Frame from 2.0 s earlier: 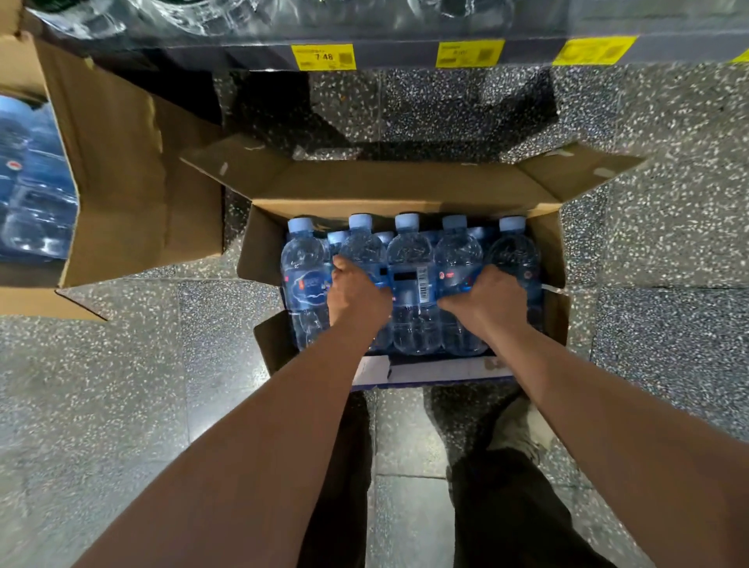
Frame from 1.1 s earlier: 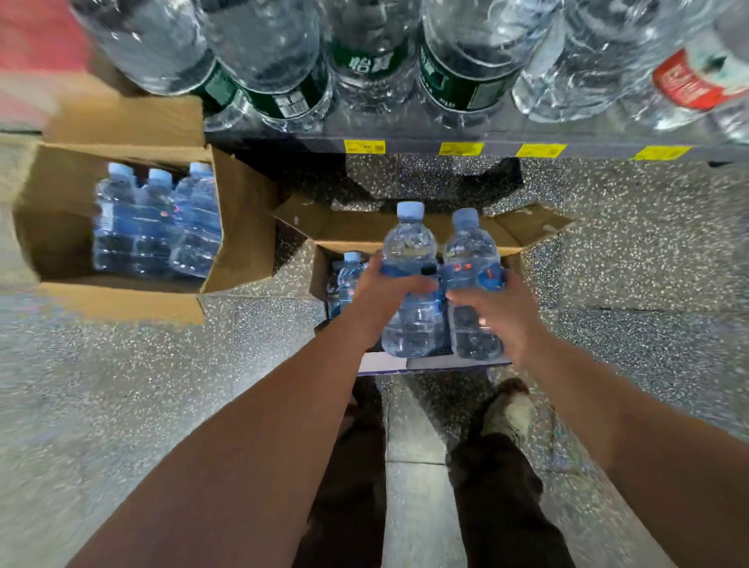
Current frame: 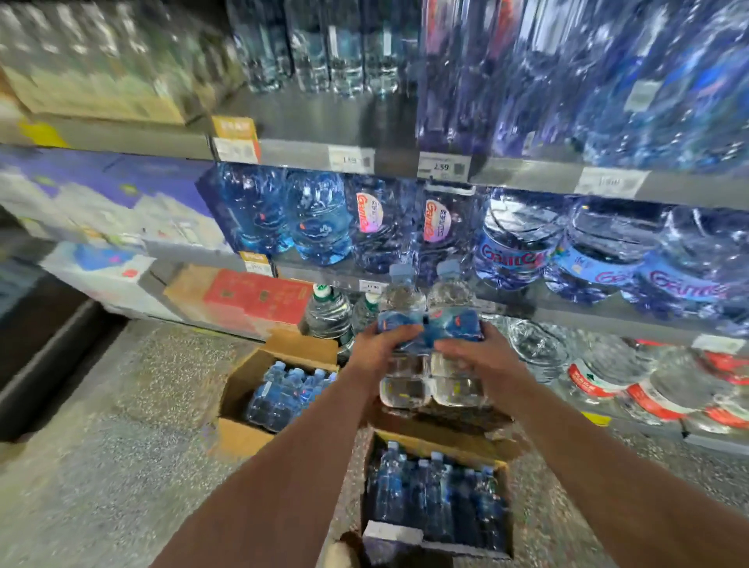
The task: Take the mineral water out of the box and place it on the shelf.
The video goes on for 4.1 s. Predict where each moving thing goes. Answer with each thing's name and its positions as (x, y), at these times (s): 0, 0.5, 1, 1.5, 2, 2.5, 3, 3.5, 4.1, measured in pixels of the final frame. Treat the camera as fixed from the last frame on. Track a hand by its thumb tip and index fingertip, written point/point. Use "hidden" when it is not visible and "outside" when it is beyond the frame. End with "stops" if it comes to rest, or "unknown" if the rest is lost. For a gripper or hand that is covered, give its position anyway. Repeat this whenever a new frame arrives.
small blue-label water bottle: (403, 338) (288, 245) outside (128, 80) (173, 41) (213, 48) (222, 58) (236, 65) (235, 56)
small blue-label water bottle: (454, 335) (367, 240) (96, 154) (207, 81) (253, 57) (279, 51) (274, 64) (281, 67) (274, 59)
left hand: (426, 332)/(413, 331) (326, 231)/(320, 232) (41, 148)/(92, 150) (159, 70)/(157, 75) (194, 18)/(189, 39) (226, 26)/(223, 41) (244, 72)/(239, 57) (252, 103)/(239, 92) (249, 89)/(241, 85)
right hand: (425, 350)/(442, 326) (334, 255)/(365, 226) (61, 175)/(132, 140) (170, 84)/(221, 85) (207, 46)/(261, 69) (249, 50)/(313, 43) (250, 96)/(291, 74) (270, 104)/(299, 90) (267, 91)/(299, 91)

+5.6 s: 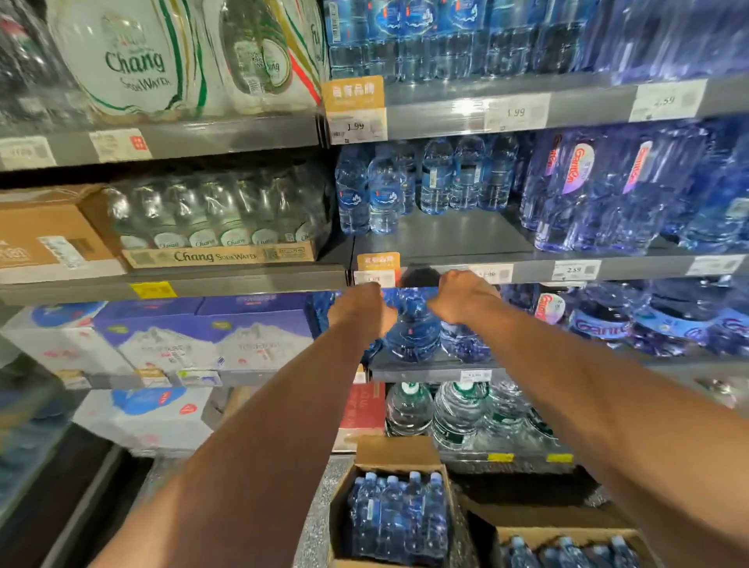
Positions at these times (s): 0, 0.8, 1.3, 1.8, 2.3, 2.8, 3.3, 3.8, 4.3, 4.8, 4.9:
small blue-label water bottle: hidden hidden hidden (561, 549) outside outside (554, 563) (564, 551) (540, 550) outside outside
small blue-label water bottle: hidden hidden hidden (606, 559) outside outside outside (601, 539) (581, 524) outside (549, 562)
left hand: (386, 306)/(376, 298) (536, 468)/(521, 461) (607, 555)/(590, 546) outside/(568, 567) outside outside outside outside/(564, 554) outside/(545, 542) outside outside
right hand: (435, 301)/(446, 290) (597, 465)/(598, 448) (652, 546)/(653, 547) outside outside outside outside outside/(593, 555) outside/(574, 545) outside outside

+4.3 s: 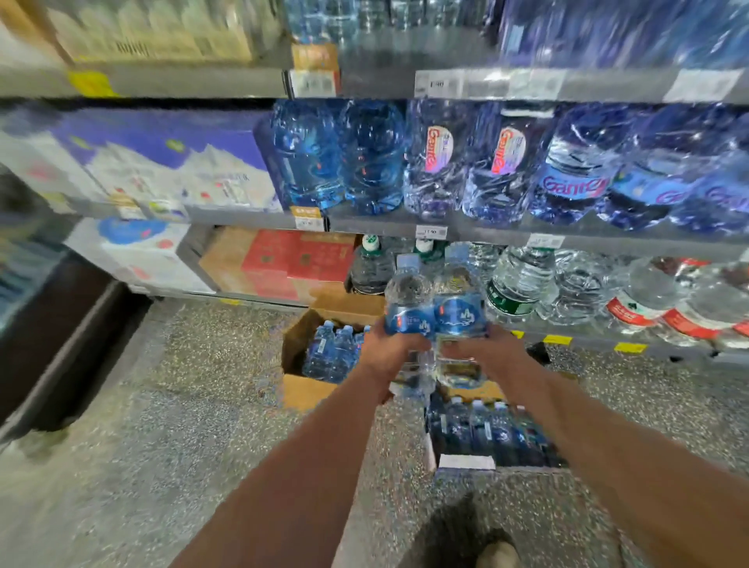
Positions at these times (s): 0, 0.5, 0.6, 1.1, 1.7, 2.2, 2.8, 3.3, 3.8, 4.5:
small blue-label water bottle: (410, 324) (262, 271) (236, 243) (209, 131) (287, 11) outside outside outside stops
small blue-label water bottle: (459, 316) (351, 259) (328, 231) (295, 115) outside outside outside outside stops
left hand: (435, 347)/(419, 323) (273, 318)/(294, 264) (251, 278)/(261, 244) (230, 137)/(235, 124) outside/(299, 1) outside outside (385, 1)/outside (379, 27)/(351, 16) (380, 27)/(359, 29)
right hand: (437, 352)/(448, 333) (309, 322)/(344, 273) (275, 298)/(325, 245) (198, 179)/(303, 148) (310, 21)/(341, 8) (324, 3)/outside outside (386, 34)/(417, 12) (396, 29)/(429, 19) (399, 30)/(422, 30)

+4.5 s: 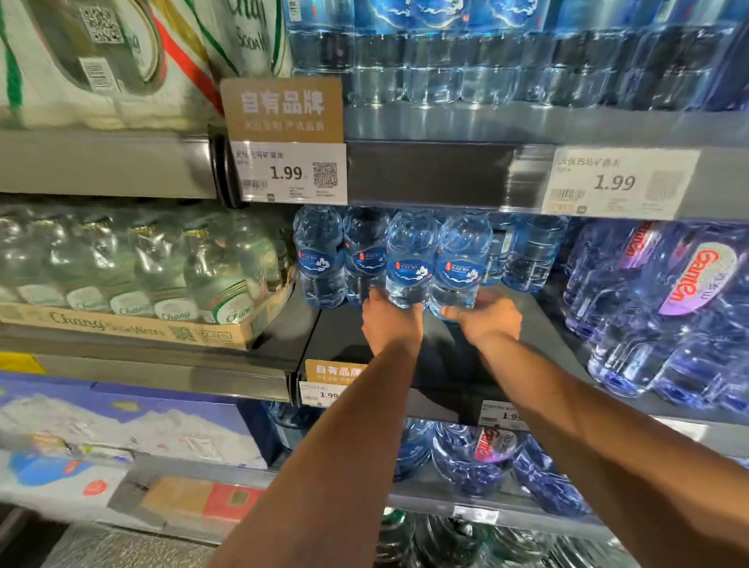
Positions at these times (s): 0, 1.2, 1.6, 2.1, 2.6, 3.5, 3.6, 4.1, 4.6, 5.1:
left hand: (420, 304)/(390, 297) outside outside unknown
right hand: (444, 308)/(469, 300) outside outside unknown

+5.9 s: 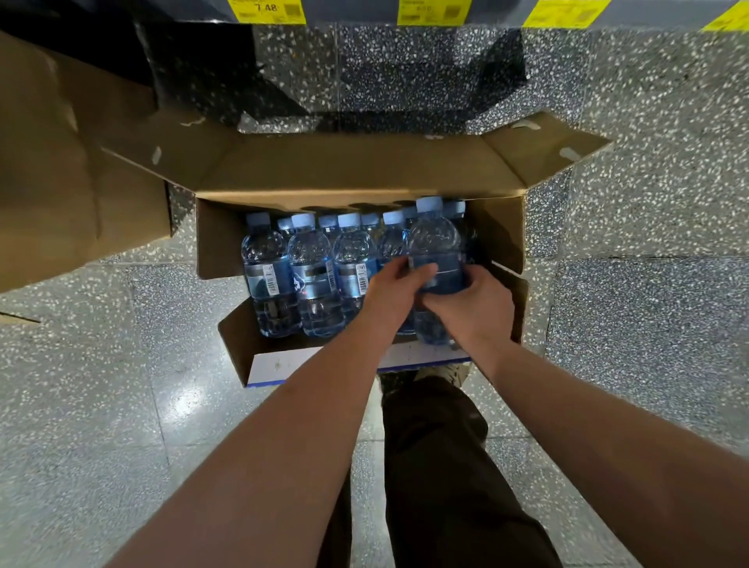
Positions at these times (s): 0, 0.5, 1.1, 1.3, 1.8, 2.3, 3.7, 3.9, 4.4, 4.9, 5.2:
small blue-label water bottle: (435, 269) (398, 274) (374, 275) (367, 277) (289, 330) hidden hidden hidden hidden hidden hidden
small blue-label water bottle: (461, 240) (461, 240) (448, 266) (451, 281) hidden hidden hidden hidden hidden hidden hidden
left hand: (437, 267)/(433, 262) (409, 263)/(374, 263) (398, 261)/(343, 254) (397, 253)/(359, 249) (327, 309)/(322, 294) unknown
right hand: (419, 290)/(449, 271) (429, 288)/(425, 269) (424, 287)/(450, 270) (424, 297)/(445, 281) (374, 404)/(386, 338) unknown

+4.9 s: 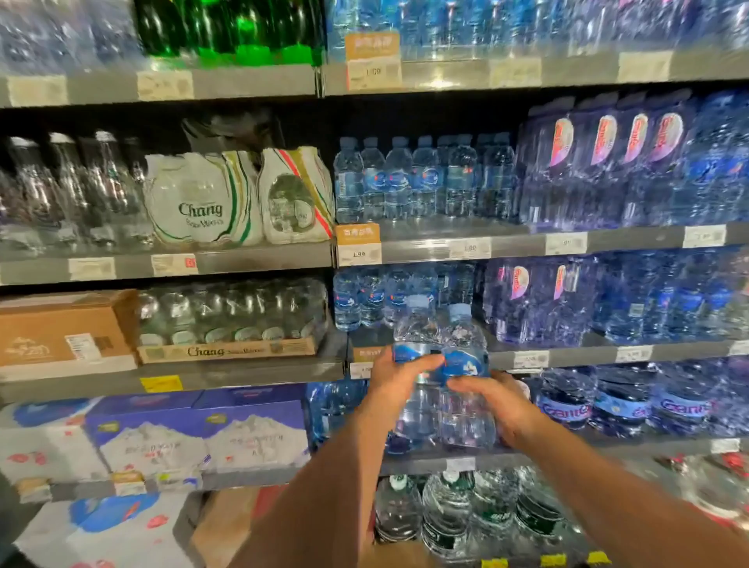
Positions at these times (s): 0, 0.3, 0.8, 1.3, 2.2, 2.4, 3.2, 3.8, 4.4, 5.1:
small blue-label water bottle: (418, 365) (434, 342) (445, 310) (445, 306) (449, 301) stops
small blue-label water bottle: (465, 374) (475, 341) (477, 305) (474, 303) (477, 300) (477, 300) (475, 293) stops
left hand: (442, 360)/(419, 354) (463, 338)/(437, 333) (464, 309)/(434, 304) (467, 307)/(431, 298) (459, 318)/(437, 312) (445, 317)/(435, 309) (446, 307)/(445, 314) (445, 311)/(448, 316) (439, 352)/(429, 351) (507, 516)/(487, 506)
right hand: (442, 384)/(453, 371) (458, 351)/(466, 343) (464, 319)/(471, 309) (461, 318)/(475, 302) (475, 322)/(488, 319) (483, 320)/(487, 316) (489, 301)/(483, 303) (471, 317)/(465, 319) (470, 355)/(474, 355) (567, 517)/(574, 494)

